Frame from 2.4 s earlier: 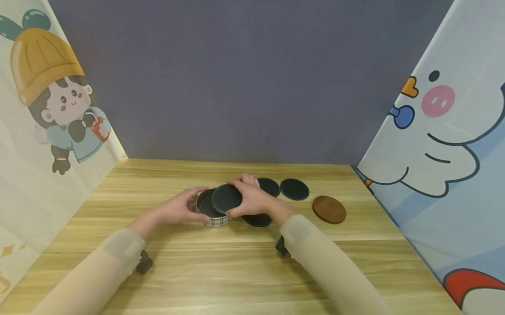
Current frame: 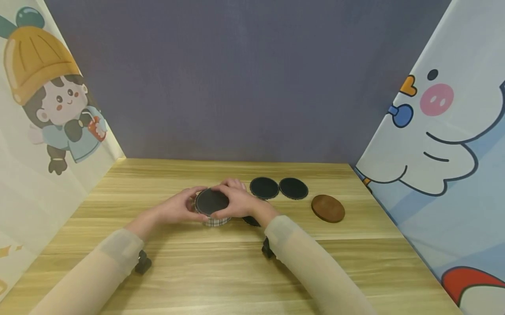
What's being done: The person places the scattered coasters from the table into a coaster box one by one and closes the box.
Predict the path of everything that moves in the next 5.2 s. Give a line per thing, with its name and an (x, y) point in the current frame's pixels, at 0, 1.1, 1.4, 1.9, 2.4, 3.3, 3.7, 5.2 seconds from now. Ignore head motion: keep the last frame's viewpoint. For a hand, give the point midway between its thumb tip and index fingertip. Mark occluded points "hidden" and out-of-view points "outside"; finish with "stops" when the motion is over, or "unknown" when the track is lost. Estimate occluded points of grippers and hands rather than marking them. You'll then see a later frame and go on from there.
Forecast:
black round coaster: (252, 220) (252, 220) (252, 220) (252, 220) (252, 220) (260, 212) (261, 215) (263, 231)
right hand: (212, 203) (222, 199) (235, 204) (256, 214) (272, 215) (261, 218) (263, 222) (270, 233)

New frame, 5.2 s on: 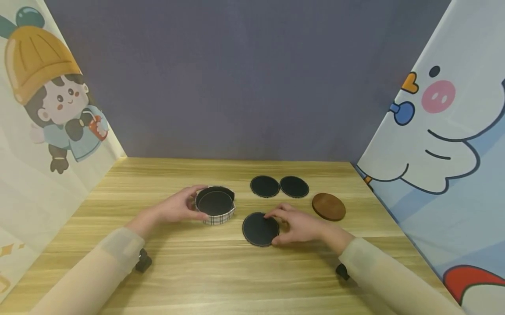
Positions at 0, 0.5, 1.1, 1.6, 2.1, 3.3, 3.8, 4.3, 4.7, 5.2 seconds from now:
black round coaster: (260, 229) (261, 230) (260, 229) (259, 229) (259, 229) (254, 209) (246, 199) (234, 195) (224, 196) (216, 200)
right hand: (270, 232) (260, 233) (261, 232) (259, 231) (261, 231) (255, 208) (247, 198) (235, 194) (225, 195) (217, 199)

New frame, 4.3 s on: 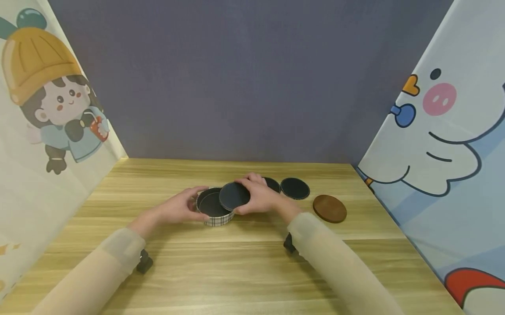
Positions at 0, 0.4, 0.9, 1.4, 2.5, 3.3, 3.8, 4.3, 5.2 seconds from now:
black round coaster: (234, 197) (225, 198) (216, 201) stops
black round coaster: (271, 185) (271, 185) (271, 185) (271, 185) (271, 185) (262, 187) (263, 187) (263, 186) (260, 198)
right hand: (235, 196) (226, 197) (218, 200) (215, 201) (228, 196) (262, 186) (264, 186) (261, 187) (259, 200)

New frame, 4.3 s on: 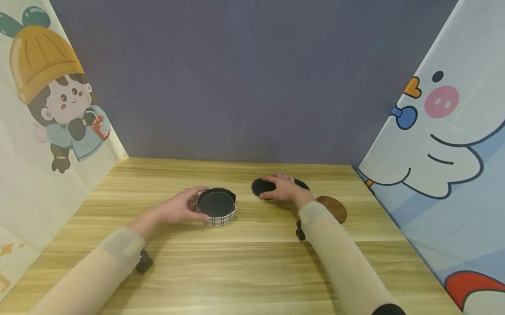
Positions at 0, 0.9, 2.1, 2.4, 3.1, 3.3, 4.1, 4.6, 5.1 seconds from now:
black round coaster: (264, 187) (261, 198) (265, 227) (267, 230) (266, 230) (266, 230) (266, 226) (264, 214) (258, 207)
right hand: (262, 187) (259, 201) (265, 232) (266, 234) (267, 232) (266, 232) (267, 227) (265, 214) (259, 207)

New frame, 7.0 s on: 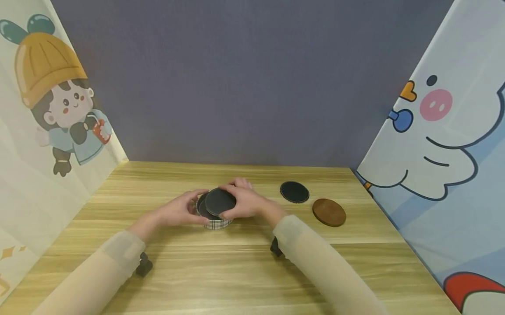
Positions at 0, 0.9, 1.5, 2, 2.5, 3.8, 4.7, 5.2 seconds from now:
black round coaster: (294, 192) (294, 192) (294, 192) (294, 192) (294, 192) (294, 191) (291, 194) (284, 202)
right hand: (220, 202) (213, 206) (212, 206) (219, 204) (247, 197) (294, 192) (290, 196) (282, 206)

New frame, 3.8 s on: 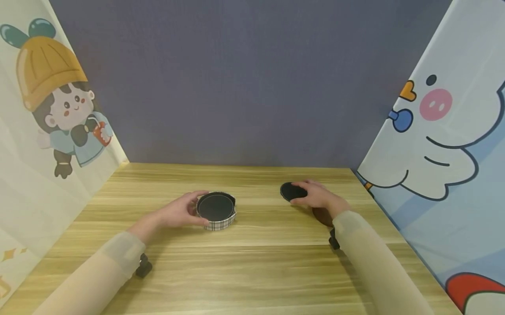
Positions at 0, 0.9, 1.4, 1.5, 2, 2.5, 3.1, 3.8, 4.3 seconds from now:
black round coaster: (294, 192) (291, 194) (284, 203) (282, 204) (277, 214) (271, 222) (267, 228) stops
right hand: (294, 192) (290, 196) (283, 207) (281, 209) (276, 219) (270, 229) (264, 233) stops

